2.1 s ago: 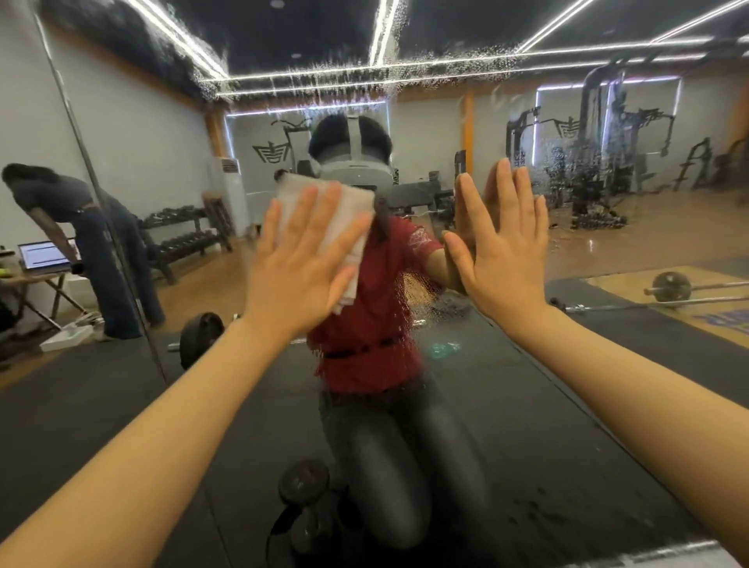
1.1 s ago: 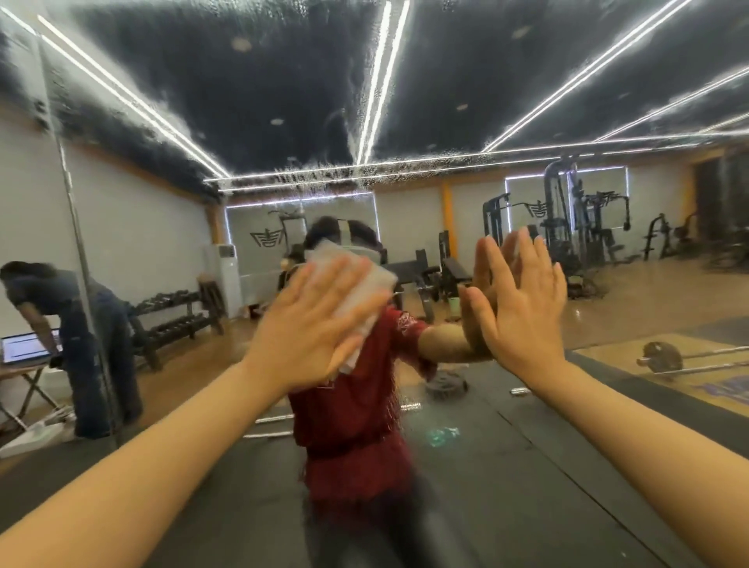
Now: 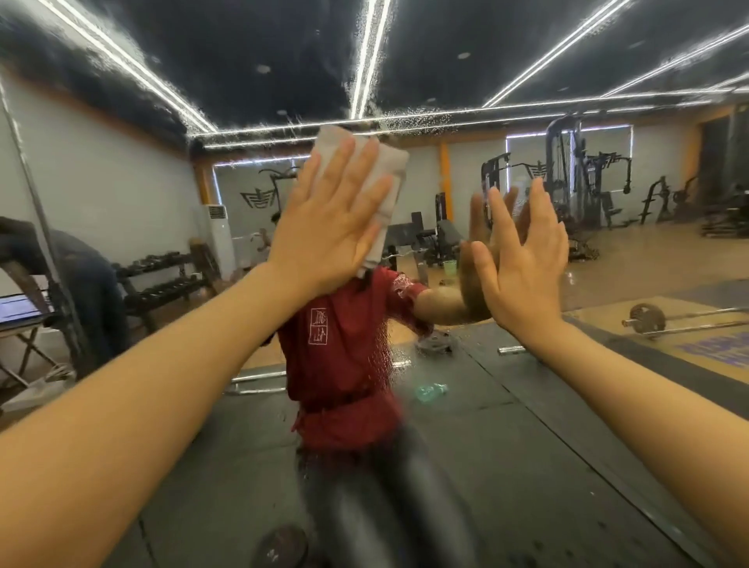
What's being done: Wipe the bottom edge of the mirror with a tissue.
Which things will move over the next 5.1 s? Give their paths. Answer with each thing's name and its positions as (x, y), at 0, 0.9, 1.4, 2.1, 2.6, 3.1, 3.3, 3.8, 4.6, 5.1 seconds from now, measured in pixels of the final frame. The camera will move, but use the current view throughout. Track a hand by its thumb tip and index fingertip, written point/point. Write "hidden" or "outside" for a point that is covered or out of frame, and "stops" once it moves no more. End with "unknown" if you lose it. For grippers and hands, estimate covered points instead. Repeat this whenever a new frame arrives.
folded white tissue: (357, 190) (390, 301) (408, 332) (400, 291) (410, 176) (418, 156) (436, 240) (434, 305) (441, 312) (466, 311)
left hand: (382, 215)/(385, 159) (394, 327)/(412, 285) (405, 361)/(435, 322) (404, 325)/(430, 282) (430, 206)/(439, 149) (440, 189)/(446, 132) (448, 273)/(461, 222) (451, 330)/(463, 282) (464, 319)/(454, 274) (485, 315)/(461, 274)
right hand: (478, 236)/(496, 188) (488, 279)/(500, 235) (488, 279)/(500, 236) (516, 249)/(526, 206) (519, 252)/(528, 208) (524, 260)/(537, 213) (522, 260)/(536, 213) (524, 260)/(538, 215) (576, 275)/(579, 232) (611, 278)/(618, 232)

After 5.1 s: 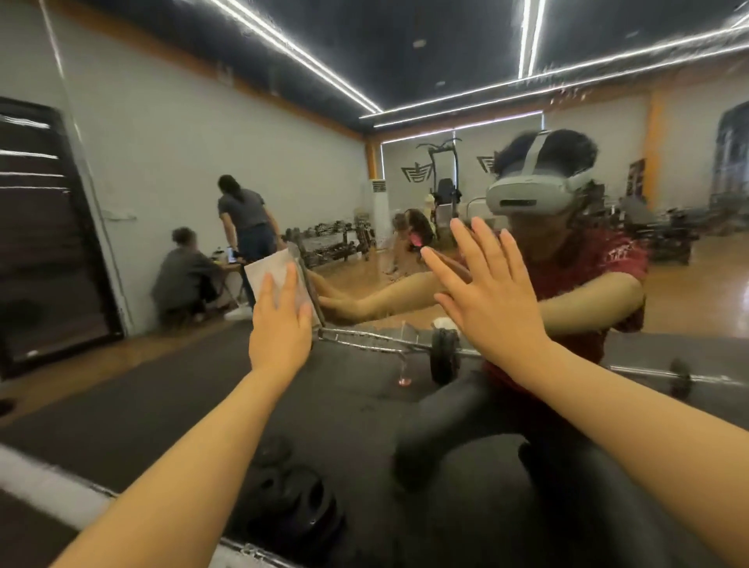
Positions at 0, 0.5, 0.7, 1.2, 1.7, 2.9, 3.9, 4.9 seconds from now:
folded white tissue: (279, 293) (279, 293) (283, 296) (304, 325) (306, 331) (319, 320) (284, 210) (287, 202)
left hand: (303, 299)/(288, 263) (301, 295)/(286, 255) (307, 300)/(293, 267) (322, 318)/(296, 296) (323, 325)/(295, 306) (342, 314)/(318, 286) (304, 205)/(274, 177) (309, 193)/(277, 168)

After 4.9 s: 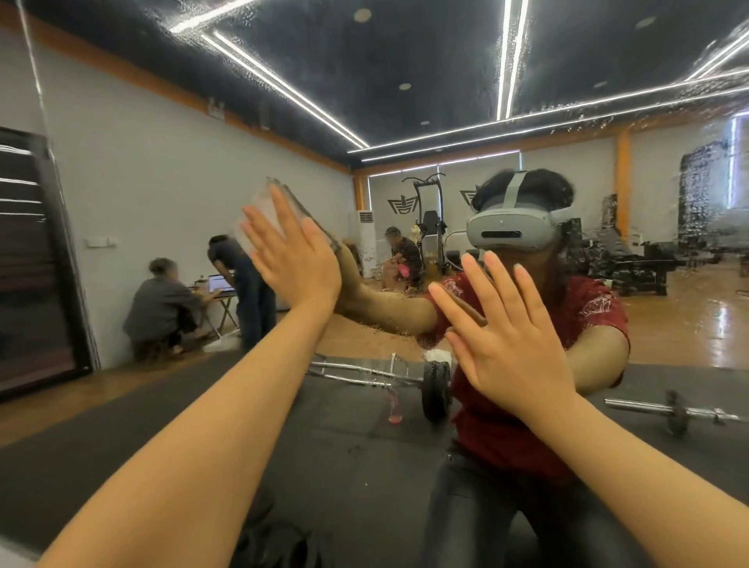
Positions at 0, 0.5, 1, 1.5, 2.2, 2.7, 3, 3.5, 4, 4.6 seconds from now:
folded white tissue: (279, 231) (284, 244) (295, 262) (282, 294) (356, 349) (302, 379) (354, 381) (366, 404) (370, 366) (385, 347)
left hand: (303, 221)/(269, 194) (310, 238)/(277, 208) (329, 267)/(303, 229) (304, 290)/(274, 264) (384, 352)/(360, 311) (319, 367)/(286, 347) (383, 382)/(357, 340) (399, 417)/(374, 372) (407, 377)/(387, 328) (422, 364)/(404, 315)
right hand: (452, 323)/(444, 275) (452, 323)/(444, 275) (452, 323)/(444, 275) (453, 322)/(444, 273) (453, 322)/(444, 273) (452, 322)/(443, 274) (454, 322)/(444, 273) (455, 321)/(443, 276) (544, 356)/(567, 300) (569, 353)/(603, 298)

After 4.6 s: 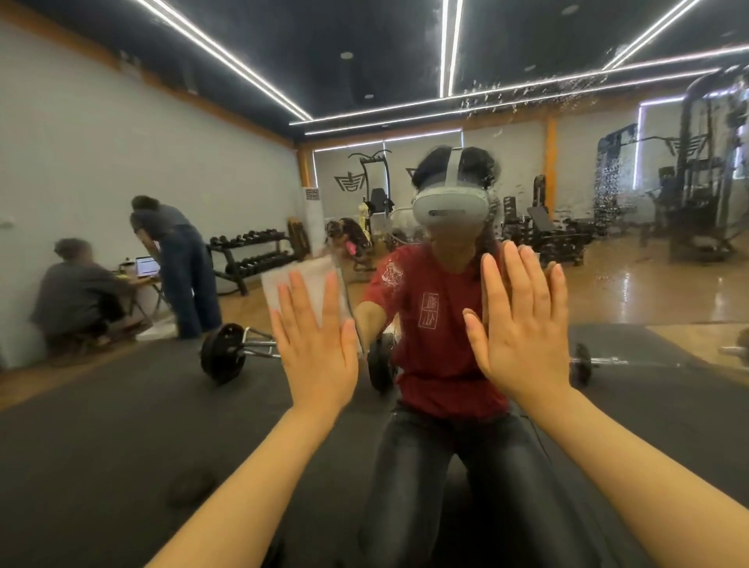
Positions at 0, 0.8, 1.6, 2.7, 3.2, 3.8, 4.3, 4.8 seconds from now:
folded white tissue: (308, 308) (315, 326) (285, 232) (351, 295) (365, 302) (334, 353) (370, 304) (382, 279)
left hand: (345, 322)/(325, 275) (348, 337)/(335, 288) (322, 241)/(307, 191) (378, 321)/(385, 272) (392, 327)/(398, 278) (364, 371)/(365, 325) (400, 331)/(403, 279) (411, 301)/(413, 247)
right hand: (471, 302)/(497, 251) (473, 302)/(499, 251) (472, 302)/(497, 250) (472, 300)/(498, 251) (473, 302)/(497, 252) (473, 301)/(499, 252) (474, 299)/(500, 251) (499, 298)/(527, 241)

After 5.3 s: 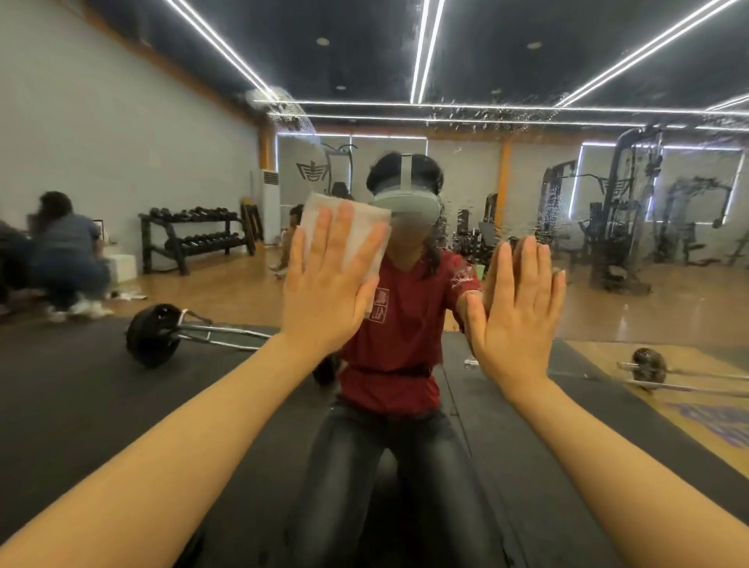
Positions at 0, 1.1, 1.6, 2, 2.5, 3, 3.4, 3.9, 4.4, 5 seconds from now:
folded white tissue: (342, 248) (368, 207) (370, 197) (398, 159) (419, 127) (420, 115) (404, 108) (479, 112) (514, 118) (488, 156)
left hand: (370, 273)/(376, 222) (404, 230)/(403, 169) (397, 218)/(399, 163) (426, 181)/(425, 123) (447, 148)/(453, 83) (455, 129)/(459, 62) (433, 129)/(436, 63) (508, 135)/(529, 74) (545, 144)/(563, 85) (520, 177)/(536, 121)
right hand: (476, 285)/(513, 243) (478, 285)/(514, 245) (477, 286)/(514, 244) (475, 287)/(513, 245) (485, 276)/(519, 236) (558, 229)/(610, 188) stops

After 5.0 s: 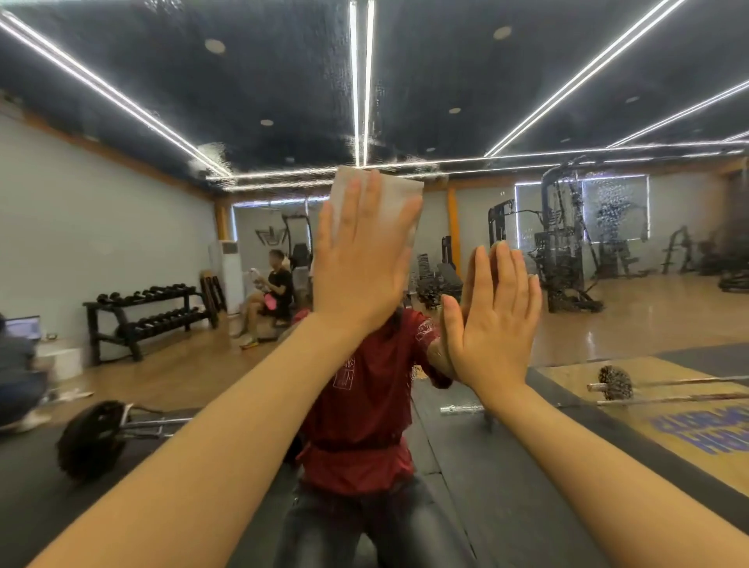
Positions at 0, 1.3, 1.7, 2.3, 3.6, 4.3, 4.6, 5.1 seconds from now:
folded white tissue: (372, 231) (363, 300) (339, 312) (341, 308) (320, 331) (383, 333) (424, 431) (435, 387)
left hand: (405, 247)/(408, 196) (391, 315)/(392, 266) (371, 326)/(367, 276) (366, 330)/(373, 283) (358, 345)/(347, 283) (411, 352)/(415, 292) (422, 472)/(456, 432) (440, 424)/(471, 379)
right hand: (452, 290)/(491, 248) (454, 289)/(490, 247) (454, 290)/(490, 246) (454, 291)/(491, 248) (453, 288)/(488, 247) (514, 365)/(547, 306) stops

